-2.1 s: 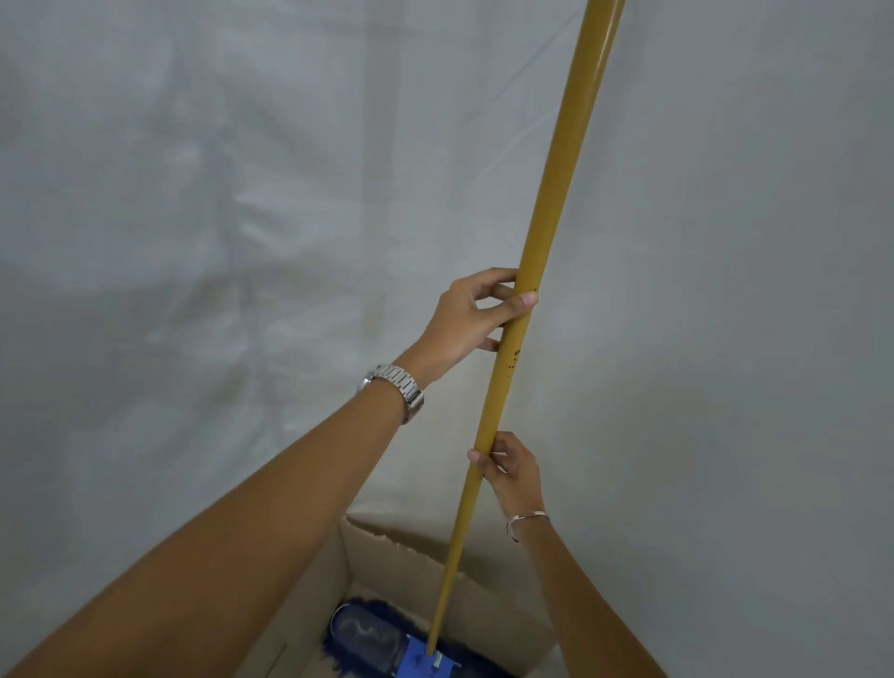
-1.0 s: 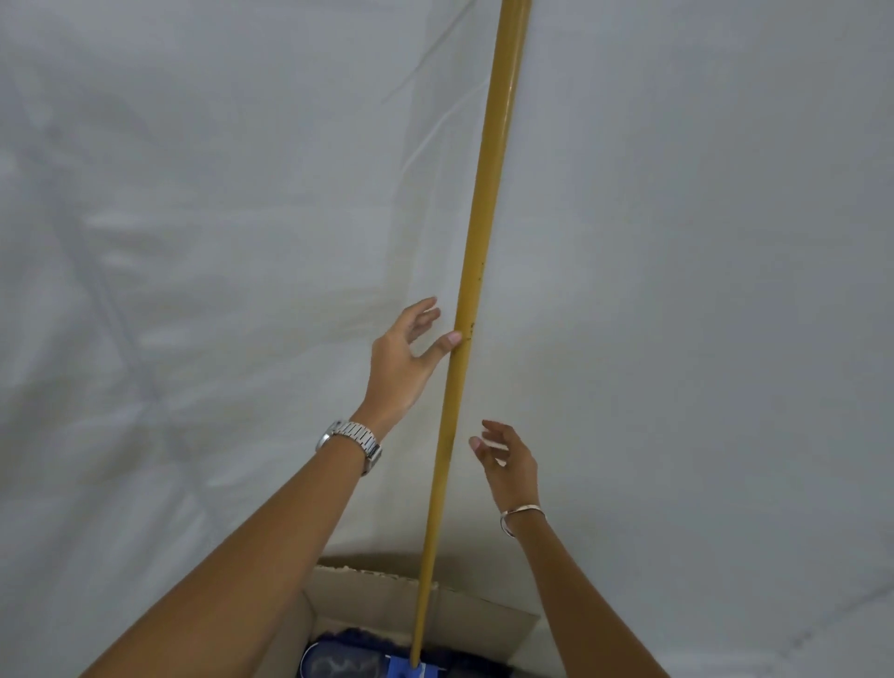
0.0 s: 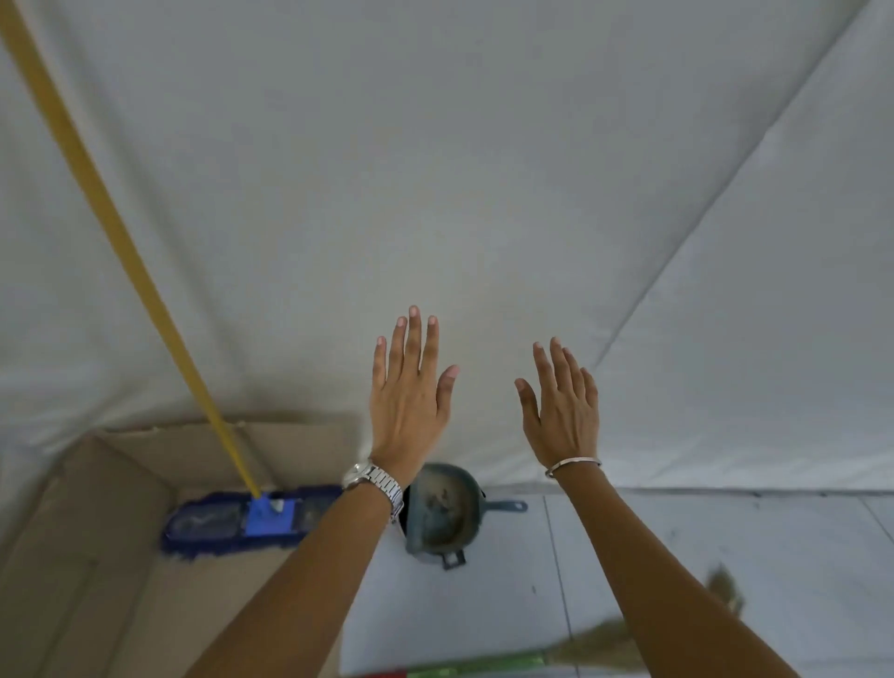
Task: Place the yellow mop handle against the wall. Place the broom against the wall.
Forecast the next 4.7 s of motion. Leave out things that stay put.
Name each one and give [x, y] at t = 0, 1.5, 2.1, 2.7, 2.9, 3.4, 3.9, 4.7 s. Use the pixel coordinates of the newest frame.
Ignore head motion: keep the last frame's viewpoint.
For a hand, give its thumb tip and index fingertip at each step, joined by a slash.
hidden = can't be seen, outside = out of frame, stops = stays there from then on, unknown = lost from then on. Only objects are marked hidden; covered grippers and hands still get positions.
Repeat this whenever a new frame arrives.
grass broom with red and green handle: [531, 658] [533, 628] [521, 560] [264, 588] outside outside outside outside
left hand: [454, 364]/[429, 316] [406, 603]/[402, 603] [436, 402]/[424, 384] [188, 157]/[168, 103] outside outside outside outside
right hand: [521, 379]/[537, 346] [476, 622]/[483, 623] [470, 509]/[472, 515] [289, 396]/[295, 394] [171, 378]/[185, 365] outside outside outside

